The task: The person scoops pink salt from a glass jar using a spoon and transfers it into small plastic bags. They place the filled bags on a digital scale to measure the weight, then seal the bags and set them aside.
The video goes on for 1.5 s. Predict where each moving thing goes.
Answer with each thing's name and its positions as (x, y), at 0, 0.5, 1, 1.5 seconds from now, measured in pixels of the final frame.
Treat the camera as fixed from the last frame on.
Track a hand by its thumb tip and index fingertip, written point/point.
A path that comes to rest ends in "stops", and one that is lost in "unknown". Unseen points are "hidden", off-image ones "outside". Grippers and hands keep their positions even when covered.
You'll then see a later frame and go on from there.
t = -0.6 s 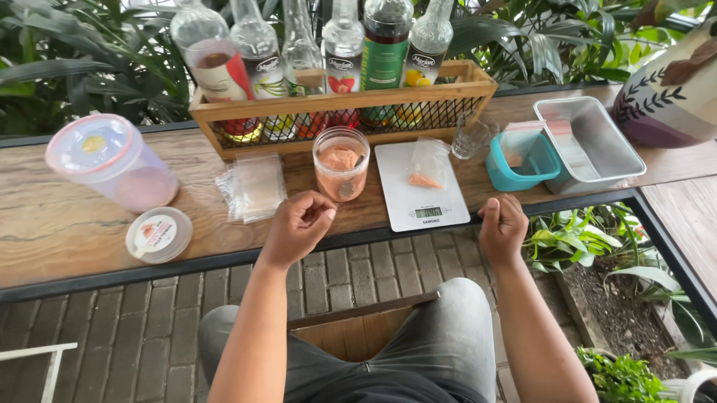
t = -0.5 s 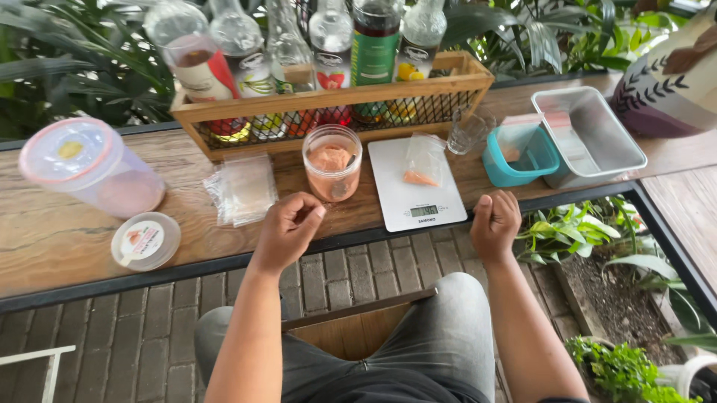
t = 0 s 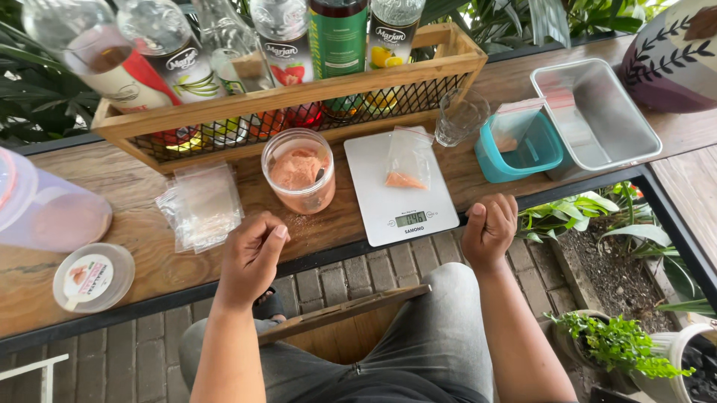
right hand: (477, 205)/(471, 223) (482, 207)/(472, 220) (480, 205)/(470, 221) (424, 163)/(429, 131)

